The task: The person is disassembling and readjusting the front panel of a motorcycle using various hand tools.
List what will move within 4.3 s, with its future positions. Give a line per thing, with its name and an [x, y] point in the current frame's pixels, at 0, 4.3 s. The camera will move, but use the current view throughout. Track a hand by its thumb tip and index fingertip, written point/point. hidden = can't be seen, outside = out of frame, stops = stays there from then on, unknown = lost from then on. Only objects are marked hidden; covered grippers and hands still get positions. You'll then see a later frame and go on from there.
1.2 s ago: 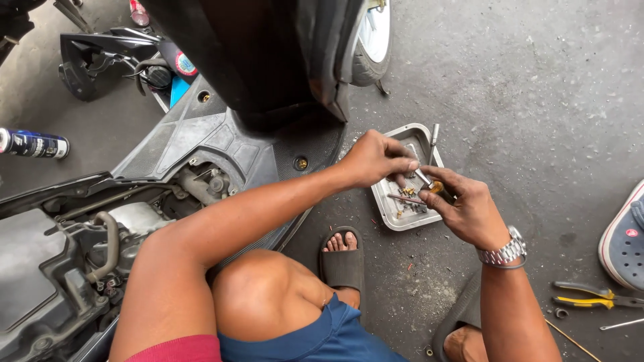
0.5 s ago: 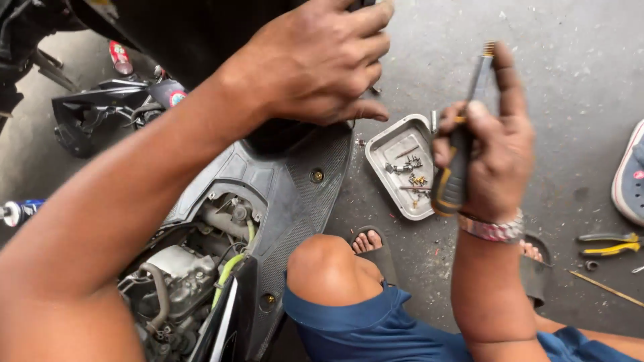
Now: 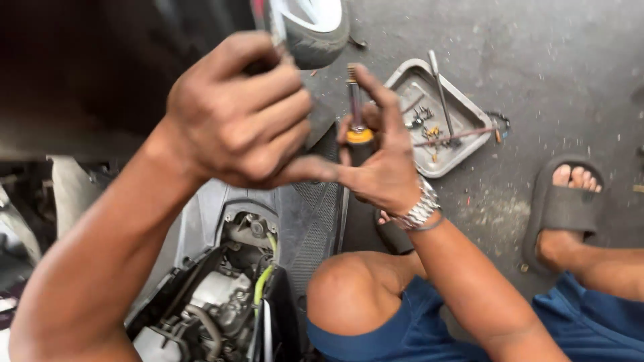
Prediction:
screwdriver with gray and yellow handle: [359, 139] [302, 222]
left hand: [345, 180]/[282, 130] [386, 123]/[366, 97]
right hand: [310, 162]/[358, 72] [312, 170]/[289, 173]

